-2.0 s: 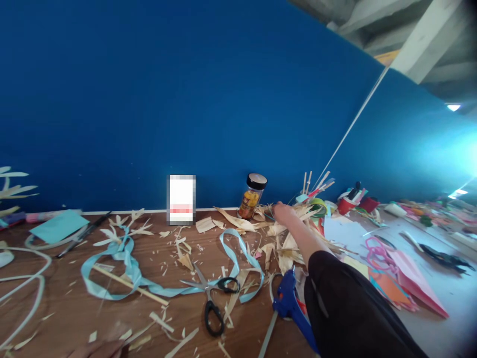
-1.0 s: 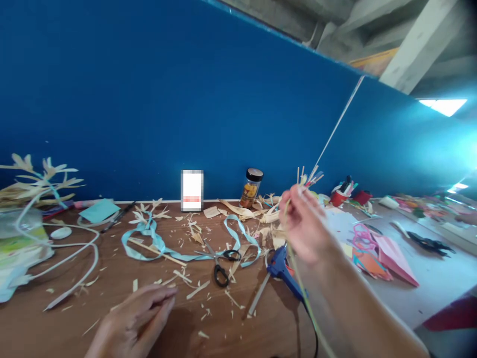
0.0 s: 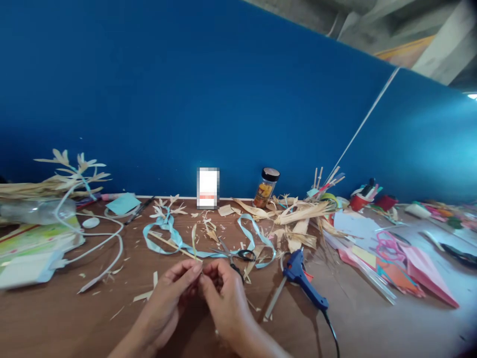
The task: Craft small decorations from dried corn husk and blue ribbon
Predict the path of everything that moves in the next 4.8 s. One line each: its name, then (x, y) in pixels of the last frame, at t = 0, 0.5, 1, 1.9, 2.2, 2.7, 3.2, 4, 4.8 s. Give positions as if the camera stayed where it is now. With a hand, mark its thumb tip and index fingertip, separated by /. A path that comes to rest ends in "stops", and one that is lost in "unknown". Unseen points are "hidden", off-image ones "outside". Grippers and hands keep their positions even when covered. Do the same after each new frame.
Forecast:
thin green wire stem: (208, 303) (210, 318) (199, 307) (192, 315) (191, 296) (194, 312) (193, 316) (189, 321) (195, 312)
left hand: (201, 268)/(201, 268) (196, 263)/(195, 264) (196, 262)/(198, 264) (187, 257)/(185, 262) (183, 253)/(188, 248) (199, 265)/(202, 275) (199, 270)/(191, 282) (192, 258)/(193, 256) (199, 268)/(202, 271)
right hand: (203, 276)/(203, 275) (199, 273)/(201, 286) (200, 274)/(197, 290) (187, 299)/(194, 301) (188, 297)/(194, 298) (191, 286)/(191, 298) (185, 300)/(195, 305) (183, 303)/(190, 307) (187, 300)/(196, 305)

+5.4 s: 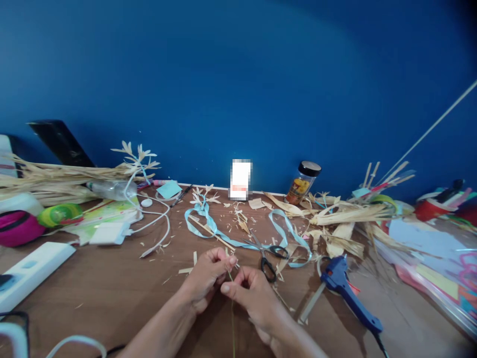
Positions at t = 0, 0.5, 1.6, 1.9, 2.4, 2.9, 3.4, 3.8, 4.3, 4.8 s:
thin green wire stem: (232, 303) (235, 303) (244, 300) (242, 299) (238, 313) (240, 321) (219, 314) (209, 308) (210, 304) (211, 311)
left hand: (237, 257)/(223, 267) (238, 259)/(221, 267) (236, 259)/(230, 268) (236, 258)/(229, 264) (242, 263)/(237, 269) (249, 277)/(250, 266) (243, 270)/(242, 268) (239, 262)/(240, 266) (233, 254)/(234, 258) (237, 257)/(240, 258)
right hand: (224, 286)/(239, 290) (226, 282)/(237, 295) (236, 269)/(243, 282) (227, 277)/(240, 286) (239, 266)/(248, 283) (254, 252)/(252, 278) (251, 253)/(246, 269) (249, 256)/(245, 266) (269, 249)/(263, 235) (251, 254)/(249, 255)

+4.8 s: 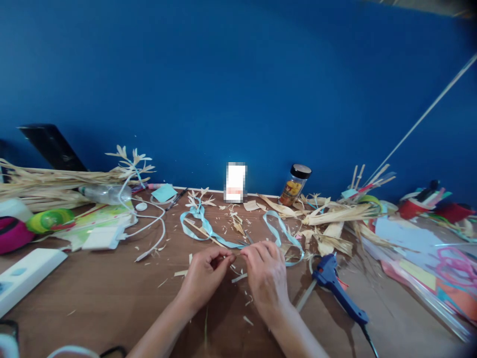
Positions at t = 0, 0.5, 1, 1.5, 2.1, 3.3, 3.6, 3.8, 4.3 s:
thin green wire stem: (207, 310) hidden hidden hidden (234, 332) (223, 327) (231, 351) (222, 343) (204, 330)
left hand: (232, 257)/(235, 259) (228, 254)/(228, 274) (237, 272)/(248, 257) (236, 270)/(235, 290) (239, 280)/(239, 294) (228, 277)/(225, 293) (240, 291)/(238, 311) (231, 293)/(227, 313) (202, 275)/(200, 286)
right hand: (246, 254)/(243, 255) (257, 252)/(252, 253) (257, 264)/(254, 269) (252, 263)/(248, 269) (257, 274)/(250, 279) (265, 271)/(262, 279) (250, 273)/(254, 307) (274, 260)/(276, 292) (266, 275)/(261, 278)

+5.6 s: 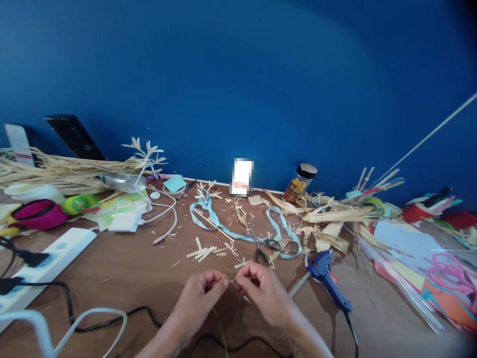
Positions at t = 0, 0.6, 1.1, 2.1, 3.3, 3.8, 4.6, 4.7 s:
thin green wire stem: (217, 314) (222, 315) (238, 316) (241, 319) (234, 328) (239, 286) (231, 329) (231, 332)
left hand: (228, 278)/(228, 291) (230, 278)/(227, 289) (235, 279)/(238, 284) (230, 288)/(238, 280) (238, 282)/(238, 292) (230, 293)/(238, 290) (238, 300)/(236, 310) (238, 297)/(236, 309)
right hand: (240, 277)/(238, 286) (242, 276)/(239, 284) (241, 277)/(239, 284) (240, 276)/(237, 287) (252, 280)/(245, 285) (247, 280)/(246, 305) (246, 287)/(248, 310) (247, 287)/(245, 305)

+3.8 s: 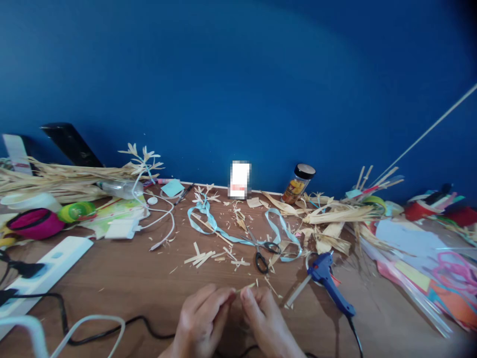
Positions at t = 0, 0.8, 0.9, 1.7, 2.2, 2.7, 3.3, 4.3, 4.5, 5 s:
thin green wire stem: (237, 292) (229, 339) (228, 342) (232, 350) (233, 350) (209, 331) (229, 340) (239, 291) (241, 290) (237, 263)
left hand: (226, 300)/(235, 297) (236, 307)/(233, 318) (236, 305)/(233, 317) (231, 298)/(234, 310) (234, 301)/(235, 312) (230, 298)/(224, 310) (232, 303)/(239, 300) (233, 294)/(239, 295) (231, 298)/(239, 296) (235, 294)/(241, 285)
right hand: (245, 287)/(244, 312) (244, 294)/(246, 318) (244, 294)/(243, 312) (253, 300)/(243, 283) (248, 296)/(245, 303) (249, 293)/(246, 300) (238, 289)/(236, 299) (243, 284)/(242, 298) (245, 285)/(246, 300) (248, 288)/(244, 296)

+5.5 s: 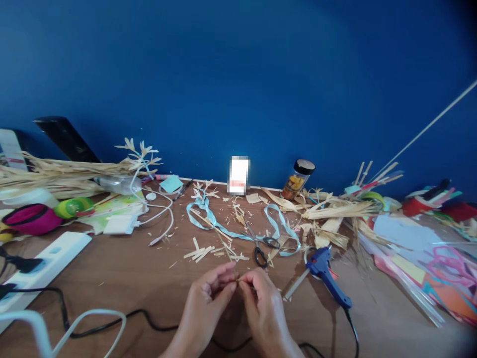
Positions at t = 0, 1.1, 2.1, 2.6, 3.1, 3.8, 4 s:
thin green wire stem: (227, 257) (237, 255) (249, 261) (238, 264) (236, 261) (242, 271) (236, 278)
left hand: (237, 284)/(234, 264) (238, 286)/(229, 267) (232, 286)/(237, 284) (229, 296)/(238, 292) (235, 285)/(235, 296) (233, 286)/(235, 268) (229, 284)/(234, 283)

